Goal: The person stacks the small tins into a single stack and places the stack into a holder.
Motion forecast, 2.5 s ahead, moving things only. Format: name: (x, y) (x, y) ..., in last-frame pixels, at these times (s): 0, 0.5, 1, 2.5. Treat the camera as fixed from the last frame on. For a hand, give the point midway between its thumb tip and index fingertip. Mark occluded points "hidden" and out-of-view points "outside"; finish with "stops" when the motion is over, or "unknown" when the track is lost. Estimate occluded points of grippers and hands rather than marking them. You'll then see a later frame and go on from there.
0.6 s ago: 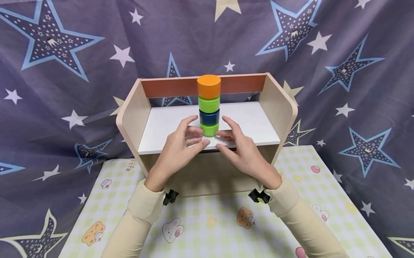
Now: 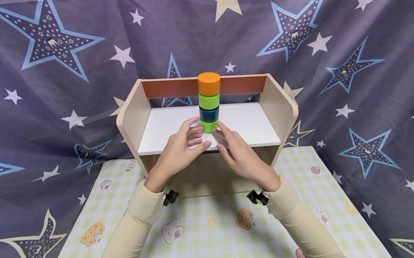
left hand: (201, 130) (203, 137) (199, 159) (188, 201)
right hand: (211, 134) (212, 139) (221, 153) (229, 190)

